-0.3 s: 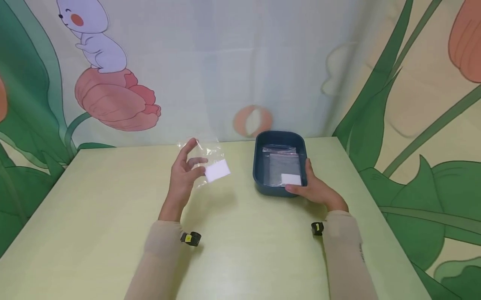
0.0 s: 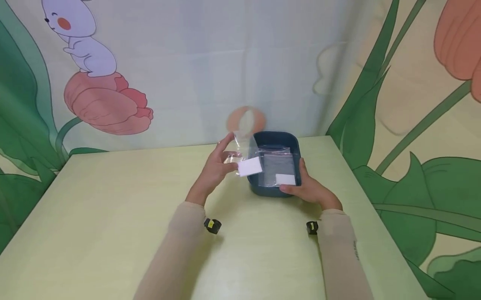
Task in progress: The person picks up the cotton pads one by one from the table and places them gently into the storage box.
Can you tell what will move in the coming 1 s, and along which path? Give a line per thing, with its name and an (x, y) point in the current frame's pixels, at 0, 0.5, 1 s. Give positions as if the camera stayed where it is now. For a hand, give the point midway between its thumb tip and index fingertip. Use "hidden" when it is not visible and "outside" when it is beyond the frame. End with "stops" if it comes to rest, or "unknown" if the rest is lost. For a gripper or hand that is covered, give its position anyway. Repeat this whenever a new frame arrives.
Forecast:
clear bag with white cotton pad: (244, 156) (274, 161) (281, 168)
left hand: (236, 149) (268, 153) (276, 157)

